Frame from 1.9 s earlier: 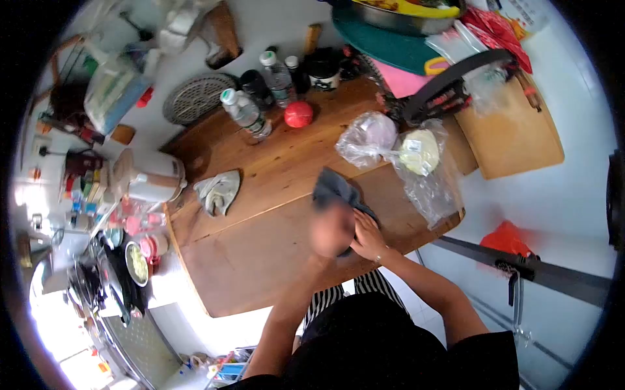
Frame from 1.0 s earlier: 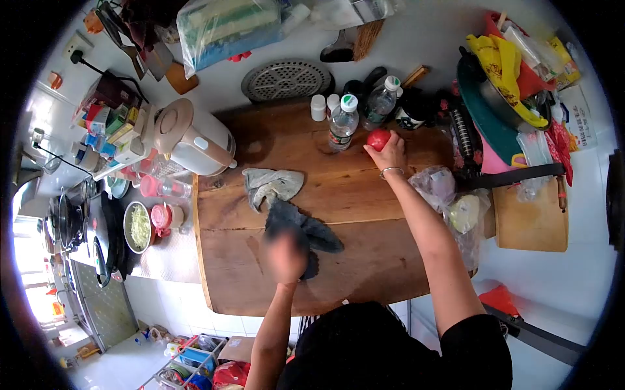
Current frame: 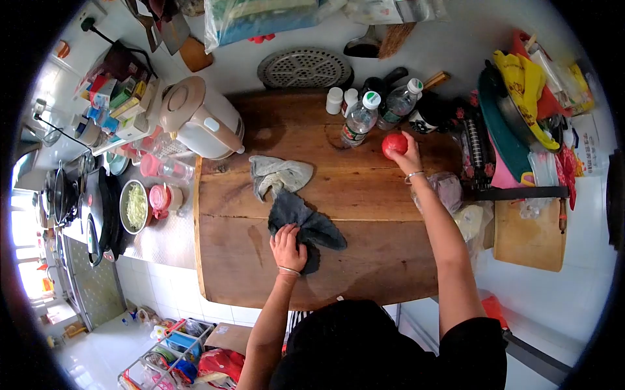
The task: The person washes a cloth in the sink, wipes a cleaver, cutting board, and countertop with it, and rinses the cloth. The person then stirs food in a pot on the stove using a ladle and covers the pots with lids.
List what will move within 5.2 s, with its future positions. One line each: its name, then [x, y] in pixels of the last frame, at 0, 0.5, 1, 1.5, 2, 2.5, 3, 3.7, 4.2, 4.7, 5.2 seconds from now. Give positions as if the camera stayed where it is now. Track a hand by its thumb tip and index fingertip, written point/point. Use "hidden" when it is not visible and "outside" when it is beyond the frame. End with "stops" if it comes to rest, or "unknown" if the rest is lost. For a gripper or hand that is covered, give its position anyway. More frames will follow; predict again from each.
dark gray cloth: [305, 226] [304, 227] [304, 226] [303, 226] [380, 240] [372, 314] [291, 296] [271, 285] [390, 279] [401, 289] [267, 304]
right hand: [387, 150]/[404, 132] [396, 137]/[399, 135] [385, 150]/[409, 125] [388, 150]/[407, 135] [361, 246]/[368, 230] [373, 317]/[371, 309] [302, 301]/[295, 296] [276, 295]/[275, 287] [397, 286]/[395, 278] [404, 290]/[408, 283] [277, 302]/[266, 286]

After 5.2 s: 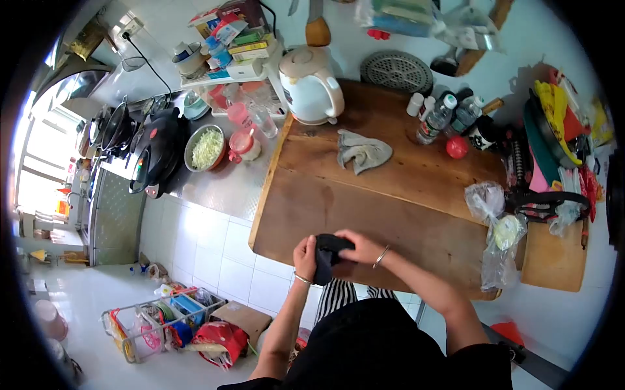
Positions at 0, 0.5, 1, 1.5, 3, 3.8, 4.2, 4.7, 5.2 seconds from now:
dark gray cloth: [328, 255] [294, 208] [305, 274] [223, 256] [111, 266] [90, 234] [85, 229] [78, 231] [76, 220]
light gray cloth: [363, 152] [343, 160] [340, 221] [237, 224] [111, 252] [88, 231] [84, 226] [77, 226] [76, 216]
left hand: [311, 236]/[317, 246] [287, 205]/[284, 207] [293, 255]/[302, 262] [203, 241]/[217, 232] [110, 258]/[103, 251] [87, 234]/[87, 232] [82, 228]/[83, 226] [76, 229]/[77, 227] [73, 223]/[75, 220]
right hand: [340, 254]/[334, 237] [349, 166]/[343, 158] [336, 205]/[330, 210] [228, 202]/[217, 214] [106, 248]/[103, 247] [82, 232]/[82, 230] [80, 226]/[81, 225] [73, 227]/[74, 224] [74, 216]/[75, 214]

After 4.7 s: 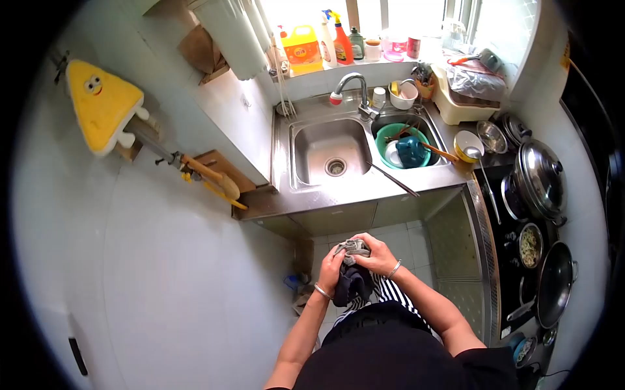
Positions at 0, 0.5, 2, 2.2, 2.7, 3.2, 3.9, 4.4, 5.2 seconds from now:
dark gray cloth: [352, 284] [331, 214] [321, 231] [353, 223] [421, 241] [414, 211] [395, 198] stops
light gray cloth: [353, 251] [330, 135] [309, 108] [309, 108] [309, 108] hidden hidden hidden hidden
steel ladle: [483, 175] [483, 175] [483, 175] [483, 175] [483, 175] [483, 175] [483, 175] [479, 173] [559, 182]
left hand: [342, 251]/[349, 244] [313, 145]/[321, 144] [322, 192]/[337, 192] [374, 203]/[386, 205] [454, 221]/[447, 212] [442, 158]/[441, 158] [477, 179]/[481, 174] [487, 190]/[488, 187] [551, 166]/[552, 165]
right hand: [352, 256]/[354, 239] [329, 136]/[333, 132] [328, 205]/[339, 193] [375, 196]/[379, 192] [470, 213]/[468, 208] [470, 189]/[467, 191] [494, 198]/[502, 189] [495, 198]/[498, 194] [542, 202]/[544, 201]

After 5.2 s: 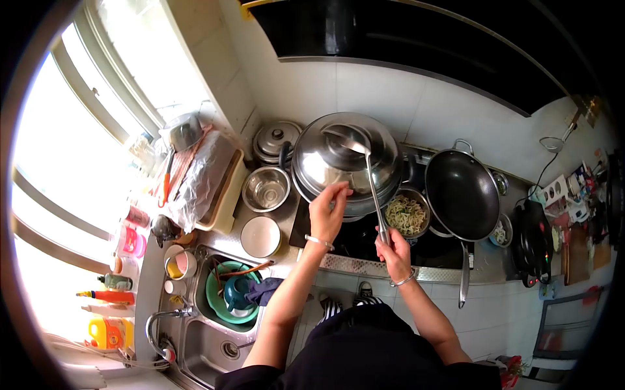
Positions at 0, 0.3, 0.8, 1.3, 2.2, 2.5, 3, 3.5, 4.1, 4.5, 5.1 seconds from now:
steel ladle: [369, 171] [390, 163] [389, 151] [402, 154] [279, 238] [285, 241] [292, 239] [302, 237] [309, 238] stops
large domed steel pot lid: [347, 156] [347, 156] [347, 156] [347, 156] [347, 156] [347, 156] [347, 156] [347, 156] [346, 159] [348, 153] [448, 160]
left hand: [343, 193]/[344, 185] [369, 171]/[368, 164] [357, 146]/[352, 131] [359, 139]/[352, 126] [275, 249]/[275, 247] [281, 249]/[281, 247] [289, 243]/[289, 240] [293, 226]/[295, 222] [334, 119]/[338, 123] [336, 108]/[341, 115] [460, 113]/[456, 121]
right hand: [378, 241]/[377, 231] [389, 226]/[384, 222] [391, 206]/[385, 204] [402, 206]/[396, 204] [314, 250]/[315, 241] [317, 247]/[318, 239] [324, 243]/[325, 235] [329, 239]/[321, 231] [358, 132]/[359, 126] [360, 126]/[361, 131] [466, 132]/[463, 127]

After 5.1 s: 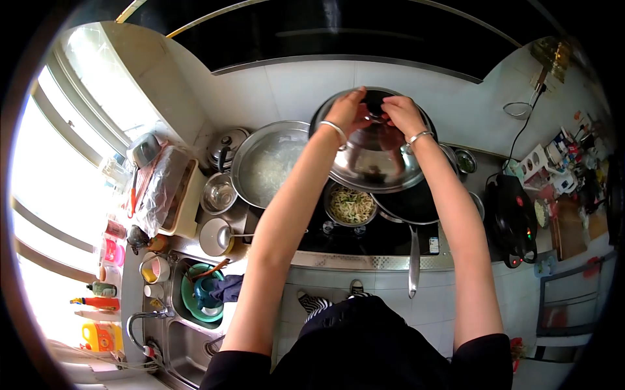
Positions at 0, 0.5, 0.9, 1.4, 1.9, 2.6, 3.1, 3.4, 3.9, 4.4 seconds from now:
steel ladle: [242, 235] [242, 235] [242, 235] [242, 235] [242, 235] [243, 235] [226, 217] [265, 163] [280, 167] [289, 175]
large domed steel pot lid: [374, 139] [415, 171] [416, 176] [414, 173] [410, 166] stops
left hand: [361, 86]/[366, 96] [427, 132]/[424, 137] [423, 138]/[419, 143] [426, 145]/[423, 144] [292, 205]/[296, 195] [269, 237]/[270, 233] [260, 246]/[259, 238] [289, 207]/[292, 193] [305, 226]/[312, 220] [335, 214]/[335, 215]
right hand: [381, 105]/[381, 102] [432, 146]/[430, 144] [430, 153]/[429, 150] [430, 154]/[431, 149] [295, 204]/[289, 200] [279, 235]/[273, 226] [265, 245]/[264, 236] [300, 205]/[297, 187] [300, 185]/[301, 173] [319, 196]/[318, 180]

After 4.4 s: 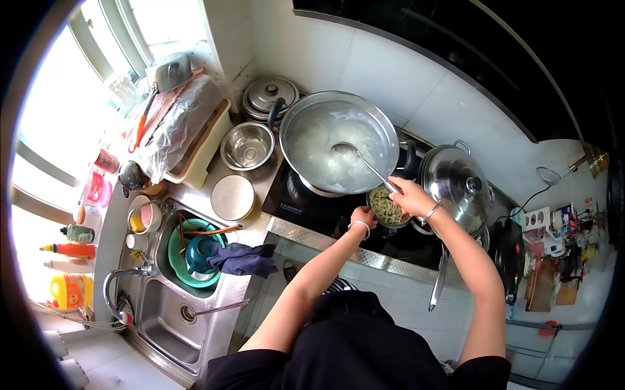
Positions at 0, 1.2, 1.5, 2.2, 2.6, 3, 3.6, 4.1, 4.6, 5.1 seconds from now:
steel ladle: [365, 163] [362, 165] [364, 154] [366, 170] [368, 145] [351, 157] [369, 153] [354, 167] [386, 145] [361, 167]
left hand: [375, 210]/[371, 209] [383, 224]/[383, 227] [386, 220]/[392, 219] [364, 222]/[373, 217] [356, 229]/[365, 224] [352, 238]/[361, 233] [342, 240]/[351, 235] [339, 242]/[347, 236] [337, 240]/[345, 236] [343, 239]/[349, 235]
right hand: [390, 196]/[388, 177] [392, 197]/[387, 178] [389, 185]/[386, 172] [396, 204]/[392, 185] [385, 174]/[386, 160] [375, 192]/[372, 177] [383, 178]/[379, 175] [390, 181]/[389, 187] [403, 177]/[402, 165] [386, 176]/[385, 183]

